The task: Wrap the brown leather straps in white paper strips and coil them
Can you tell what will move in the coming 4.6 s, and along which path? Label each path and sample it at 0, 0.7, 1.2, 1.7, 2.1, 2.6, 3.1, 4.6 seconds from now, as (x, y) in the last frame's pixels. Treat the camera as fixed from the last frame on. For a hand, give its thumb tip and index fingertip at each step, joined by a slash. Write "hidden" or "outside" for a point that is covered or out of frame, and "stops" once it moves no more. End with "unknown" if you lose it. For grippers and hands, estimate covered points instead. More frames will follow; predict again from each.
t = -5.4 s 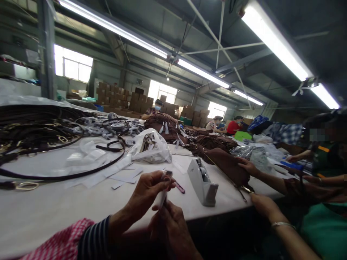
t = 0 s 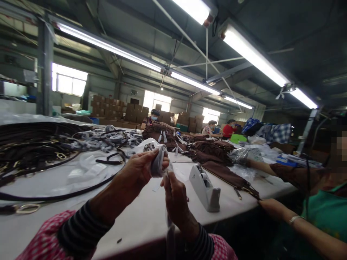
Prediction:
paper-wrapped leather strap: (159, 162) (161, 178) (158, 203) (152, 192) (151, 189) (149, 187) (152, 214) hidden
left hand: (160, 150)/(165, 152) (160, 188)/(160, 189) (152, 211)/(142, 222) (150, 171)/(148, 192) (148, 168)/(152, 172) (157, 191)/(157, 192) (147, 219)/(143, 216) unknown
right hand: (165, 176)/(160, 183) (172, 189)/(168, 190) (179, 207)/(173, 201) (160, 190)/(159, 199) (151, 188)/(153, 187) (157, 192)/(154, 189) (168, 224)/(158, 205) (155, 202)/(146, 196)

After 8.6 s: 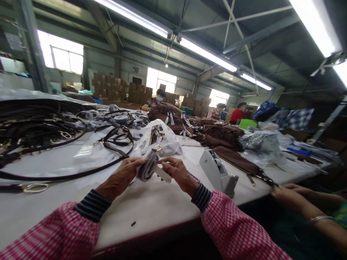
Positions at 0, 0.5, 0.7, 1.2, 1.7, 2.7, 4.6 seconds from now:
paper-wrapped leather strap: (148, 165) (161, 177) (166, 181) (161, 183) (160, 179) (159, 178) (165, 176)
short paper band: (162, 174) (167, 182) (166, 183) (163, 180) (159, 178) hidden (167, 178)
left hand: (150, 158)/(153, 166) (166, 181)/(163, 185) (167, 186)/(165, 192) (165, 175)/(170, 168) (167, 181)/(162, 178) (164, 186)/(163, 189) (168, 182)/(164, 182)
right hand: (161, 164)/(158, 165) (169, 185)/(167, 191) (169, 190)/(165, 194) (165, 186)/(166, 183) (162, 182)/(166, 181) (165, 191)/(161, 186) (238, 173)/(241, 177)

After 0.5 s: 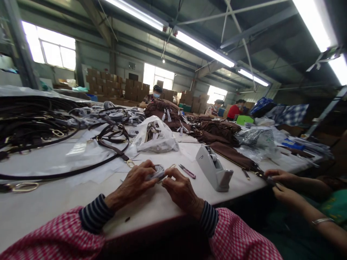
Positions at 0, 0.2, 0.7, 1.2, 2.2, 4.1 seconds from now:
short paper band: (162, 179) (161, 179) (157, 177) (154, 175) hidden (162, 175)
left hand: (160, 178)/(158, 182) (162, 183)/(161, 189) (160, 172)/(165, 165) (162, 178)/(157, 175) (159, 183)/(158, 186) (163, 179)/(160, 179)
right hand: (164, 182)/(162, 188) (164, 186)/(160, 191) (160, 183)/(161, 180) (157, 179)/(161, 178) (160, 188)/(157, 183) (233, 168)/(235, 172)

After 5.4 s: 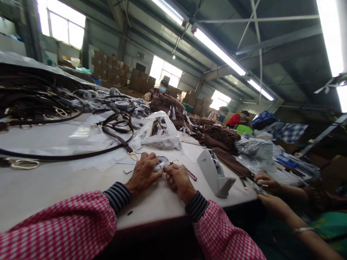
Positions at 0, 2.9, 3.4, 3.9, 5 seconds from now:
brown leather strap with gold clasp: (117, 129) (198, 151) (180, 198) (161, 136) (139, 162)
left hand: (162, 169)/(160, 171) (189, 174)/(189, 170) (159, 200)/(158, 204) (135, 136)/(136, 136) (122, 151)/(119, 150)

